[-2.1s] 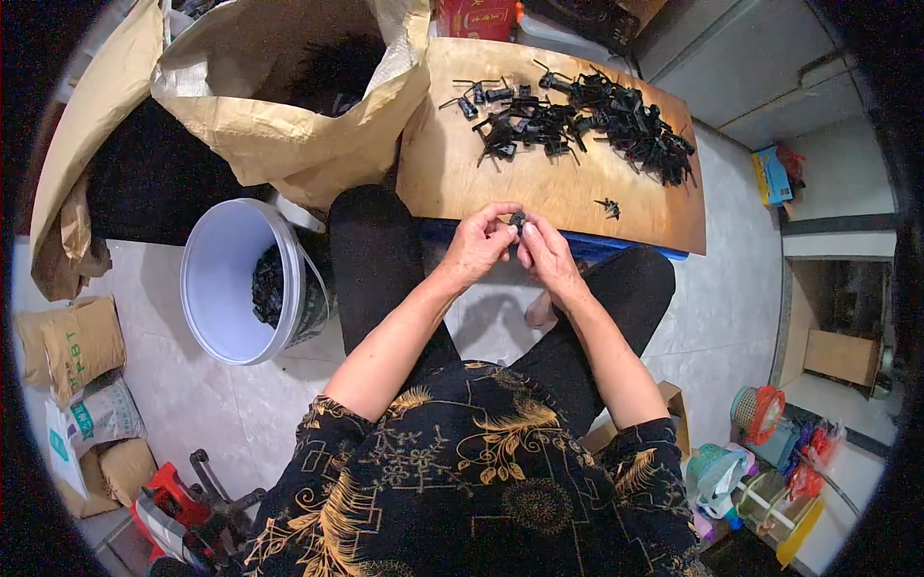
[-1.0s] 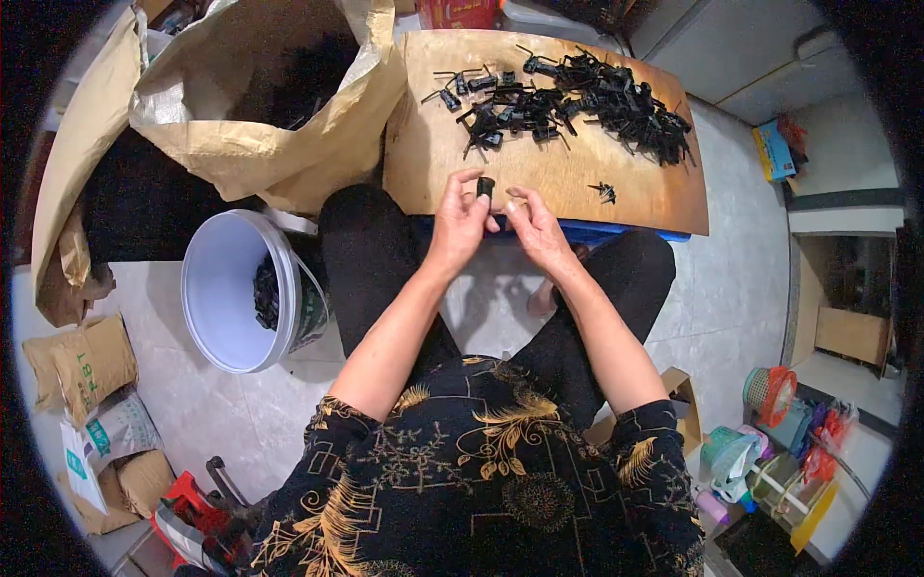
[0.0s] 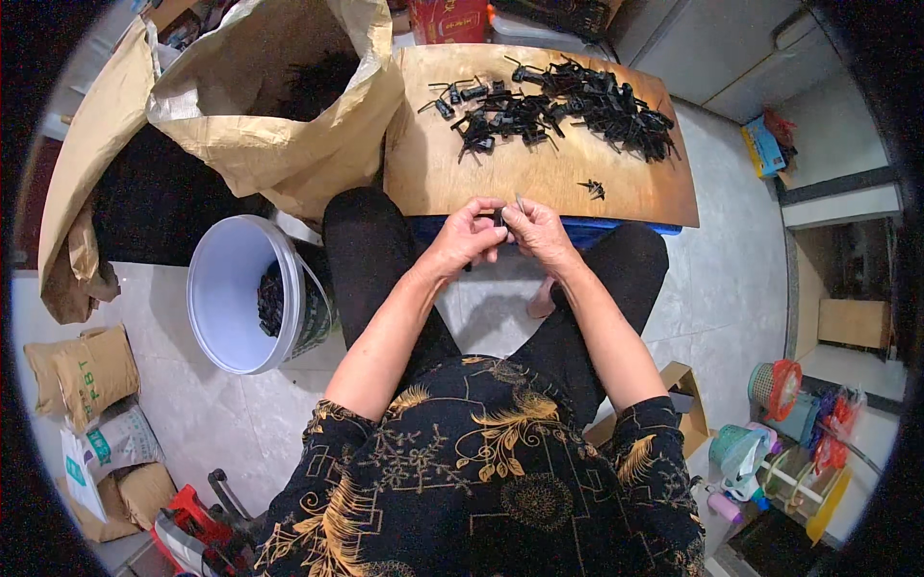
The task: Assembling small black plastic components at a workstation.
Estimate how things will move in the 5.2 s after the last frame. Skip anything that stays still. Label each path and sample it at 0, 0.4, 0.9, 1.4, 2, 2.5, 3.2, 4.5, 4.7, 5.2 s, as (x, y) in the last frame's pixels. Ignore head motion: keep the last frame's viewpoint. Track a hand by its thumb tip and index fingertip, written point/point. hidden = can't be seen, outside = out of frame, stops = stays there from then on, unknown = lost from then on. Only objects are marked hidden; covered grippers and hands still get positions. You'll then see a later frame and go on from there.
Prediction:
small black plastic part: (498, 218) (488, 214) (490, 214) (490, 206) (294, 229) (225, 313) hidden hidden hidden hidden
small metal blade tool: (520, 205) (502, 219) hidden hidden hidden hidden hidden hidden (580, 192) (579, 194)
left hand: (502, 231)/(502, 209) (498, 228)/(496, 206) (500, 226)/(493, 210) (496, 216)/(488, 192) (315, 234)/(288, 212) (231, 317)/(217, 292) outside (647, 179)/(655, 168) (627, 134)/(638, 82) (602, 125)/(620, 113)
right hand: (503, 209)/(506, 225) (507, 211)/(502, 231) (503, 221)/(502, 229) (502, 205)/(499, 216) (513, 189)/(502, 200) (517, 196)/(510, 207) (517, 204)/(511, 217) (573, 192)/(565, 194) stops

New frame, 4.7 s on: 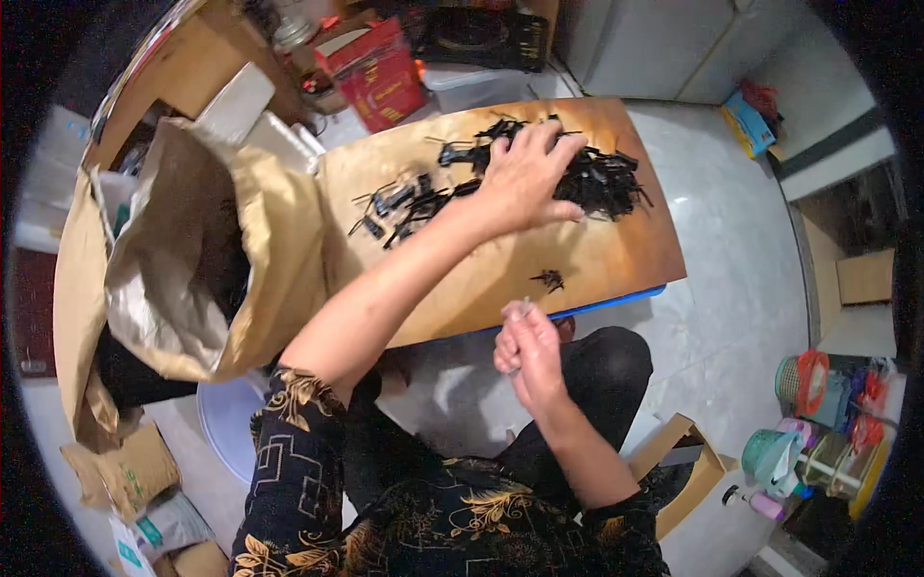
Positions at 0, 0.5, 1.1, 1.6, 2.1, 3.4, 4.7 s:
small black plastic part: hidden hidden hidden hidden (456, 317) (443, 334) (411, 326)
small metal blade tool: (525, 304) (523, 309) (501, 306) (481, 299) hidden hidden (440, 333)
pile of black plastic parts: (541, 176) (541, 178) (513, 185) (501, 190) (487, 195) stops
left hand: (574, 212)/(577, 139) (556, 184)/(576, 159) (473, 202)/(494, 185) (428, 197)/(437, 185) (428, 297)/(443, 294) (454, 348)/(450, 322) (420, 332)/(415, 309)
right hand: (514, 310)/(509, 317) (512, 315)/(501, 319) (488, 310)/(482, 318) (469, 302)/(466, 310) (441, 326)/(450, 312) (459, 332)/(460, 344) (448, 330)/(444, 331)

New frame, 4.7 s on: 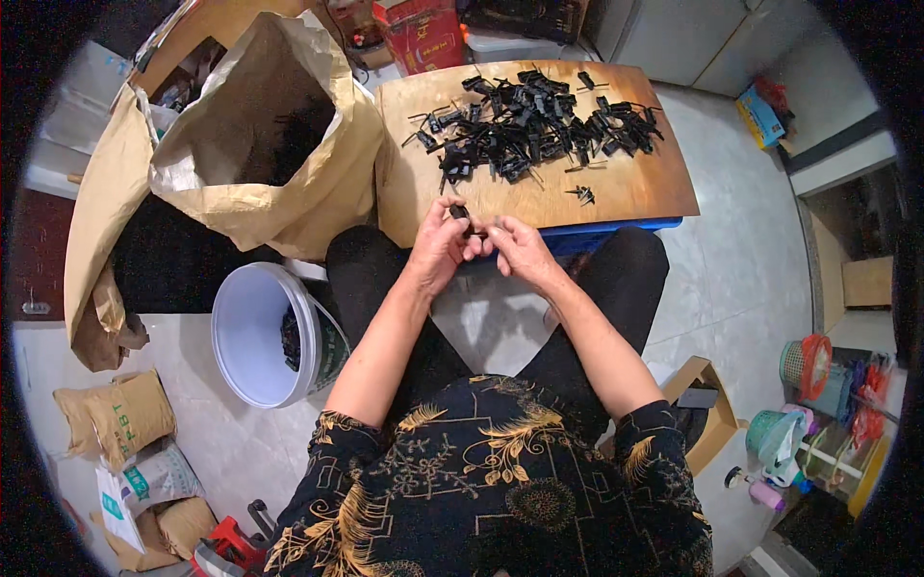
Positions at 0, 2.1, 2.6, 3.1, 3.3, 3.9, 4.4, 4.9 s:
small black plastic part: (461, 215) (483, 224) (467, 206) hidden hidden hidden hidden hidden
small black plastic part: hidden hidden (513, 171) (518, 170) (492, 193) (475, 212) (481, 217) (493, 222)
small metal blade tool: (484, 231) hidden hidden (538, 190) (524, 207) (500, 235) (499, 222) (502, 222)
left hand: (469, 219)/(465, 201) (488, 234)/(489, 208) (477, 214)/(475, 200) (475, 220)/(476, 221) (481, 219)/(477, 209) (484, 222)/(474, 199) (486, 228)/(482, 204) (496, 233)/(497, 214)
right hand: (492, 226)/(486, 231) (492, 223)/(483, 224) (519, 196)/(521, 194) (538, 179)/(537, 184) (514, 210)/(512, 217) (492, 238)/(490, 248) (508, 225)/(497, 223) (498, 226)/(491, 222)

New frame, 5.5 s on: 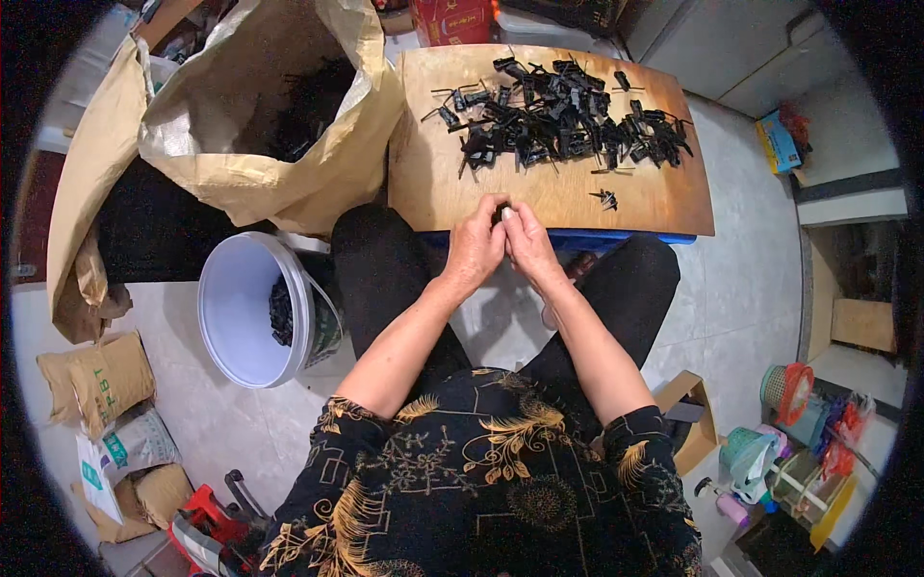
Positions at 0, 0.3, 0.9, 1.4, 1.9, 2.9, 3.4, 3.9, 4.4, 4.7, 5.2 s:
small black plastic part: (501, 212) (478, 205) (506, 228) (497, 230) (493, 220) (259, 270) hidden hidden hidden hidden hidden
small black plastic part: hidden hidden hidden hidden hidden hidden hidden (532, 175) (516, 237) (511, 232) (502, 221)
small metal blade tool: (525, 219) (527, 220) (532, 219) (518, 224) (504, 223) (546, 154) (564, 126) (561, 154) (536, 216) (527, 215) (509, 218)
left hand: (501, 223)/(504, 201) (478, 207)/(474, 188) (500, 227)/(505, 207) (506, 243)/(509, 220) (506, 232)/(503, 215) (270, 267)/(255, 254) (262, 277)/(255, 262) (499, 221)/(490, 175) (516, 253)/(516, 229) (512, 242)/(513, 223) (506, 230)/(508, 210)
right hand: (505, 215)/(498, 211) (513, 223)/(507, 221) (519, 226)/(515, 226) (508, 229)/(506, 239) (508, 227)/(505, 238) (518, 143)/(528, 123) (545, 123)/(546, 139) (550, 159)/(555, 176) (521, 229)/(524, 235) (522, 217)/(513, 227) (510, 221)/(502, 210)

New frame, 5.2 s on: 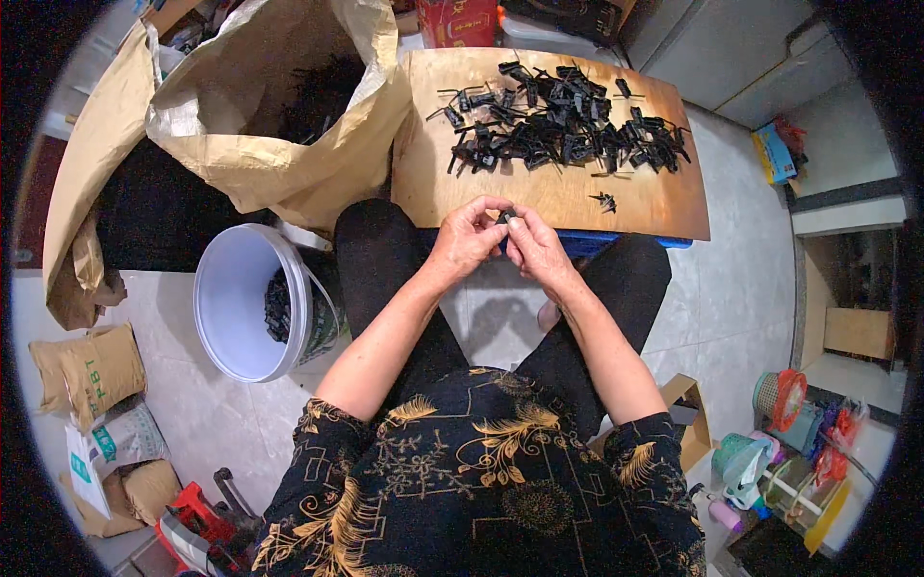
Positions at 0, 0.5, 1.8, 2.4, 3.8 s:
small metal blade tool: (511, 216) hidden (533, 215) (516, 219) (511, 124)
left hand: (508, 228)/(510, 208) (501, 221)/(504, 203) (505, 231)/(510, 207) (504, 227)/(505, 206) (478, 183)/(486, 199)
right hand: (512, 219)/(504, 209) (509, 215)/(500, 209) (519, 218)/(514, 223) (519, 215)/(508, 233) (498, 132)/(506, 140)

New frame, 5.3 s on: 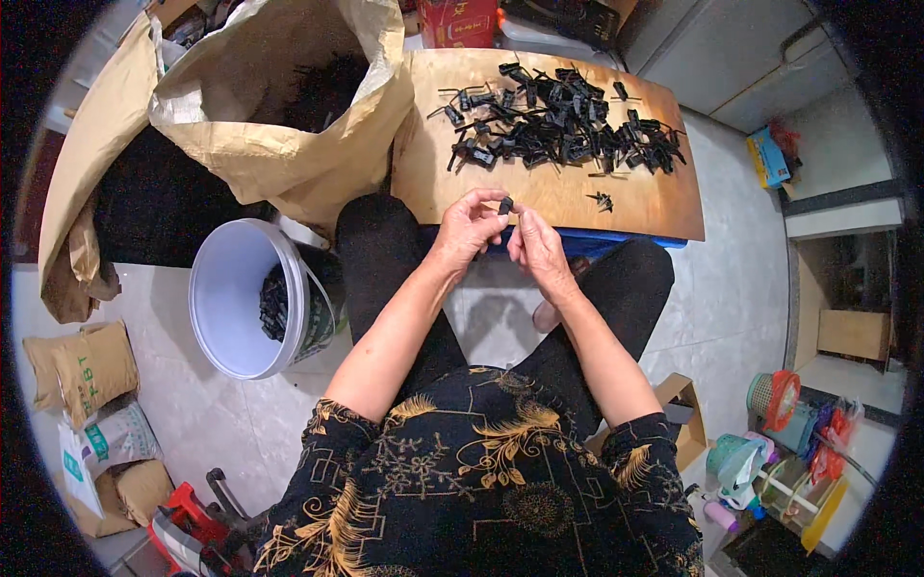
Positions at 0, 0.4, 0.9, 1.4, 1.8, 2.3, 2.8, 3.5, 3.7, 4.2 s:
small black plastic part: (505, 206) (508, 211) (508, 206) (500, 218) (487, 206) (507, 225) (499, 231) (492, 223) (490, 219) (328, 205)
small metal blade tool: (517, 211) hidden hidden hidden (517, 222) (532, 216) (517, 223) (504, 224) (524, 202) (562, 160)
left hand: (507, 219)/(505, 198) (510, 223)/(512, 202) (510, 218)/(512, 199) (499, 222)/(505, 204) (491, 217)/(486, 192) (503, 231)/(506, 208) (510, 247)/(510, 219) (503, 237)/(500, 220) (500, 233)/(496, 214) (347, 206)/(334, 189)
right hand: (525, 215)/(511, 207) (516, 215)/(508, 205) (514, 210)/(505, 202) (507, 216)/(497, 215) (511, 225)/(510, 219) (518, 223)/(513, 222) (506, 231)/(507, 237) (505, 229)/(504, 241) (502, 223)/(500, 233) (550, 170)/(560, 161)

